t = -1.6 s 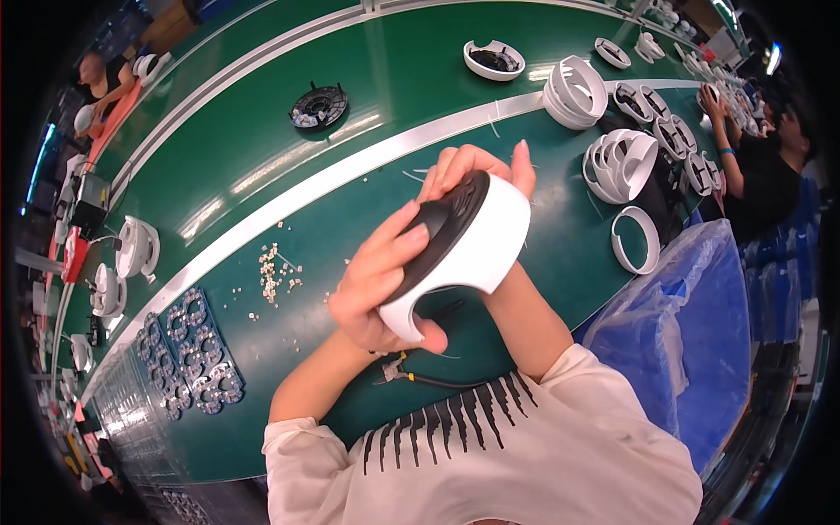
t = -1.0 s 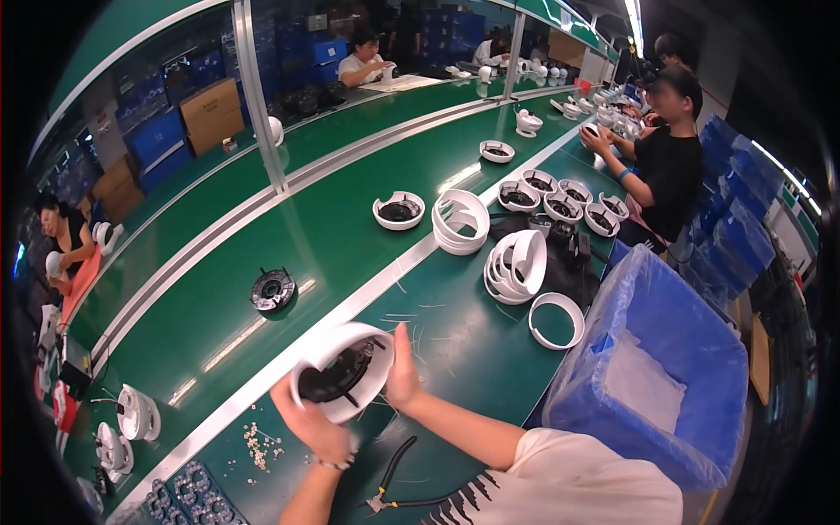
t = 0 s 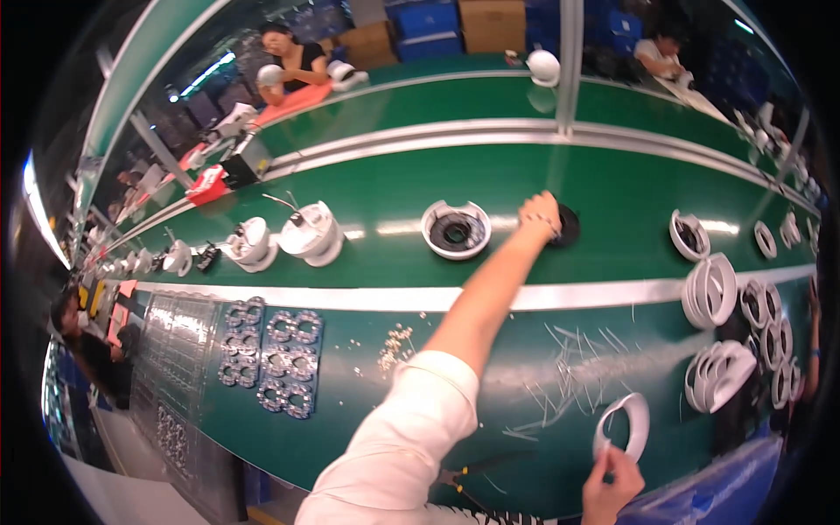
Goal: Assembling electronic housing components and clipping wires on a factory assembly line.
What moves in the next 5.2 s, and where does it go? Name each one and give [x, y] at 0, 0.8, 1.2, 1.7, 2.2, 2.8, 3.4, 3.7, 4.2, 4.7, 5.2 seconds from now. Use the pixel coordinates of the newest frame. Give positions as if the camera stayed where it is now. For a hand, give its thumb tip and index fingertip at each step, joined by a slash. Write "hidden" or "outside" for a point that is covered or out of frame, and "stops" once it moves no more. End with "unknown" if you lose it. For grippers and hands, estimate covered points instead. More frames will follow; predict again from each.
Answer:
black disc with circuit board: [560, 224] [608, 347] [574, 399] [535, 399] [526, 396] [527, 398] [496, 409] [487, 408] [499, 408] [545, 382] [575, 249]
white plastic housing ring: [621, 430] [645, 387] [585, 394] [542, 394] [536, 399] [536, 403] [520, 400] [525, 405] [504, 408] [546, 374] [576, 251]
left hand: [556, 217]/[545, 198] [561, 318]/[566, 295] [518, 353]/[574, 353] [504, 332]/[552, 335] [494, 329]/[540, 327] [493, 320]/[546, 317] [488, 309]/[547, 327] [490, 315]/[544, 325] [458, 324]/[531, 325] [520, 288]/[557, 295] [549, 208]/[553, 212]
right hand: [600, 459]/[621, 446] [609, 409]/[672, 356] [532, 428]/[625, 352] [486, 428]/[598, 359] [507, 428]/[588, 332] [511, 426]/[577, 335] [510, 429]/[583, 320] [525, 430]/[585, 316] [480, 413]/[572, 328] [510, 382]/[599, 325] [486, 496]/[474, 450]

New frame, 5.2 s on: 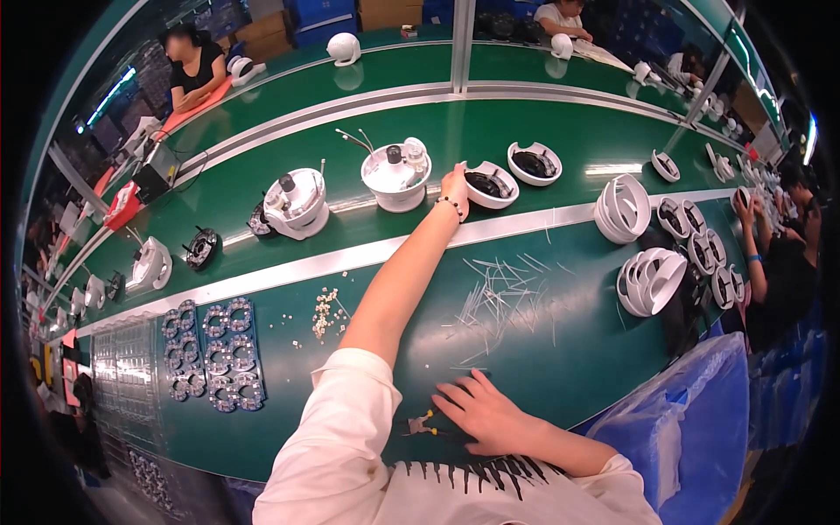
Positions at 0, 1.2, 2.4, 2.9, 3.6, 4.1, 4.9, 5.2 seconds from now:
black disc with circuit board: [488, 184] [650, 176] stops
white plastic housing ring: [490, 188] [649, 178] stops
black and yellow wire cutters: [432, 423] [425, 137] [421, 151] [440, 152] [474, 148] [513, 49] [405, 388] [402, 431]
black disc with circuit board: [261, 223] [261, 223] [261, 223] [261, 223] [261, 223] [261, 223] [297, 226] [368, 264]
white camera body with wires: [297, 203] [297, 203] [372, 191] [393, 187] [455, 172] stops
left hand: [458, 162]/[462, 168] [408, 166]/[401, 170] [383, 165]/[383, 163] [405, 163]/[405, 162] [429, 139]/[428, 140] [402, 169]/[397, 150] [342, 216]/[348, 199] [347, 245]/[363, 233]
right hand: [470, 440]/[441, 394] [452, 118]/[434, 117] [454, 138]/[432, 131] [471, 145]/[452, 136] [502, 140]/[488, 130] [526, 71]/[523, 41] [431, 400]/[412, 362] [412, 433]/[409, 398]

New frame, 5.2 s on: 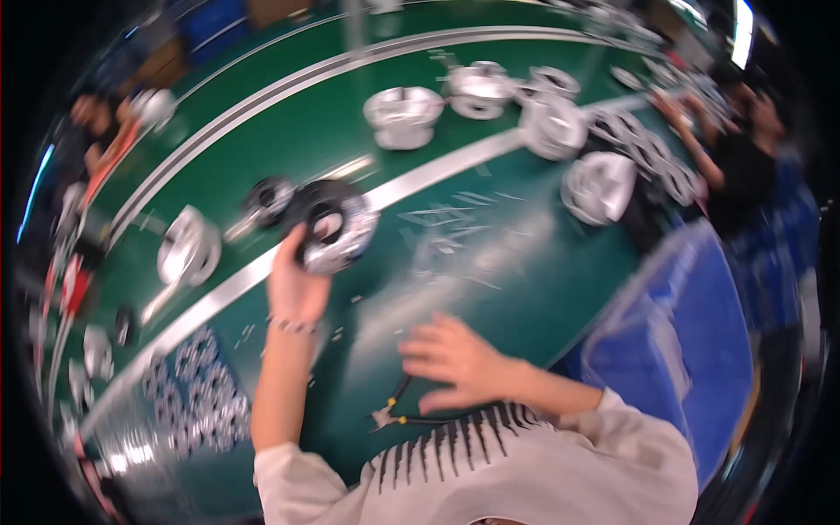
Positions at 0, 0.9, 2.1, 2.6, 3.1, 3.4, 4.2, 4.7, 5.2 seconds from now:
black disc with circuit board: [329, 226] [294, 364] [440, 241] [353, 228] [336, 229] [340, 228] [246, 205] [394, 107] [394, 107]
white plastic housing ring: hidden [591, 225] [446, 234] [360, 231] [341, 229] [340, 228] [247, 205] [393, 107] [393, 107]
black disc with circuit board: [269, 199] [269, 199] [269, 199] [269, 199] [269, 199] [269, 199] [269, 199] [269, 199] [468, 113]
white plastic housing ring: hidden hidden hidden hidden hidden hidden [614, 174] [605, 179] [583, 210]
left hand: [298, 225]/[311, 208] [320, 265]/[326, 234] [349, 279]/[381, 228] [307, 222]/[358, 199] [284, 241]/[343, 204] [307, 253]/[328, 208] [202, 213]/[206, 214] [424, 111]/[415, 95] [456, 114]/[445, 101]
right hand: [429, 400]/[413, 365] [563, 240]/[577, 243] [393, 306]/[439, 189] [376, 304]/[384, 171] [350, 301]/[371, 173] [333, 301]/[382, 174] [596, 175]/[606, 175] [606, 181]/[606, 188] [577, 232]/[581, 227]

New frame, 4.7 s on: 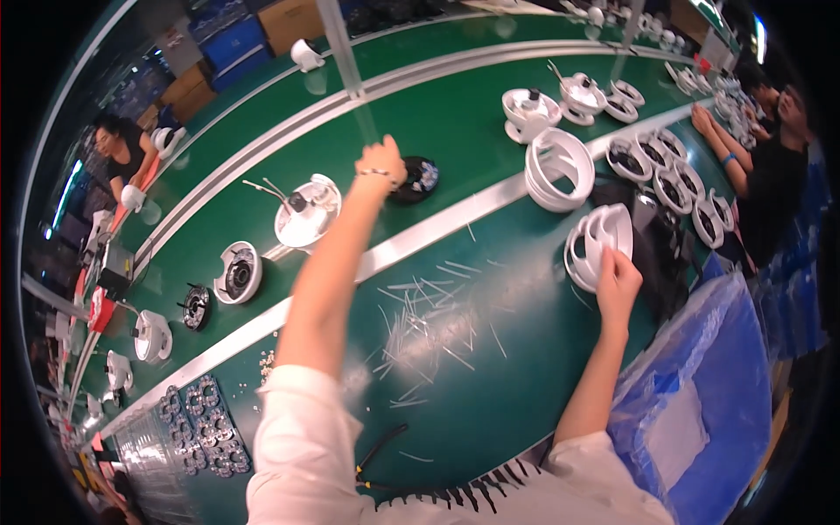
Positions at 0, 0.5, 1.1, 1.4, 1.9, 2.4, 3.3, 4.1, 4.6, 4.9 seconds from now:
black and yellow wire cutters: [366, 475] [366, 475] [366, 475] [366, 475] [366, 475] [366, 475] hidden [375, 413] [529, 76] [498, 87]
black disc with circuit board: [412, 179] [434, 177] [402, 257] [442, 282] [415, 298] [414, 282] [514, 138] [543, 122] stops
white plastic housing ring: [609, 243] [558, 304] [503, 352] [448, 293] [403, 310] [408, 283] [515, 139] [543, 123] stops
left hand: [401, 164]/[392, 145] [415, 182]/[405, 165] [374, 277]/[369, 249] [389, 300]/[408, 259] [359, 272]/[414, 266] [385, 283]/[418, 259] [493, 124]/[479, 129] [335, 92]/[333, 70] [467, 136]/[464, 133] [467, 112]/[460, 113]
right hand: [607, 250]/[608, 255] [537, 340]/[542, 337] [500, 404]/[517, 311] [422, 348]/[496, 249] [388, 366]/[443, 264] [381, 333]/[453, 242] [389, 465]/[364, 445] [388, 395]/[387, 378] [554, 74]/[544, 61] [522, 84]/[509, 74]

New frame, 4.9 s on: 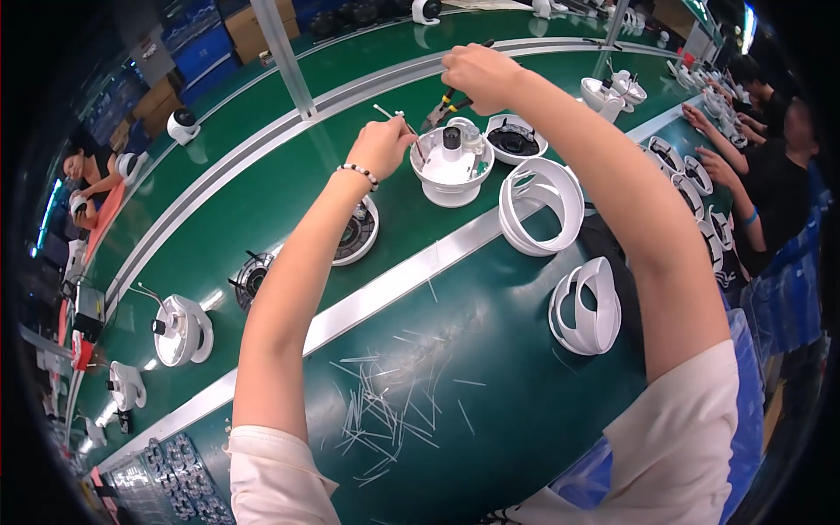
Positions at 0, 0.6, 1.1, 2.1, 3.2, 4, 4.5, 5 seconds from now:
black and yellow wire cutters: [449, 104] [458, 116] [465, 55] [264, 154] [240, 215] [149, 282] [158, 285] [157, 229]
black disc with circuit board: [255, 281] [255, 281] [255, 281] [302, 397] [275, 430] stops
left hand: [413, 137]/[406, 139] [439, 125]/[429, 123] [398, 332]/[397, 333] [291, 397]/[292, 364] [211, 240]/[213, 235] [146, 340]/[138, 325] [154, 311]/[150, 312] [122, 312]/[127, 312]
right hand: [480, 97]/[464, 85] [487, 111]/[473, 99] [499, 56]/[497, 43] [291, 130]/[262, 118] [264, 187]/[253, 182] [157, 261]/[147, 258] [164, 265]/[156, 262] [168, 217]/[165, 205]

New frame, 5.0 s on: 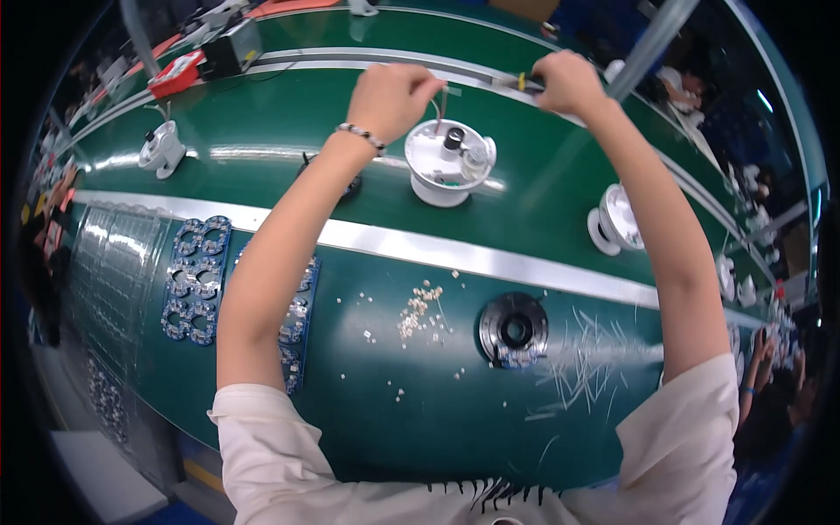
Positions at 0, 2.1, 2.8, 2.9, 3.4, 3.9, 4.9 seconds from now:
black and yellow wire cutters: [524, 83] [519, 448] stops
black disc with circuit board: [513, 329] [550, 275] [550, 308] [540, 309] [543, 306] [526, 296] [396, 166]
white plastic housing ring: hidden [608, 439] [558, 306] [550, 308] [533, 302] [518, 291] [396, 166]
white plastic housing ring: hidden [697, 384] [697, 384] [697, 384] [697, 384] [697, 384] [675, 396]
left hand: [443, 86]/[435, 91] [554, 261]/[553, 249] [544, 251]/[590, 283] [541, 248]/[585, 278] [533, 244]/[588, 271] [547, 269]/[570, 267] [506, 175]/[507, 148]
right hand: [544, 92]/[544, 80] [581, 457]/[639, 406] [554, 360]/[636, 285] [552, 361]/[635, 282] [539, 361]/[620, 281] [526, 348]/[609, 273] [644, 402]/[647, 402]

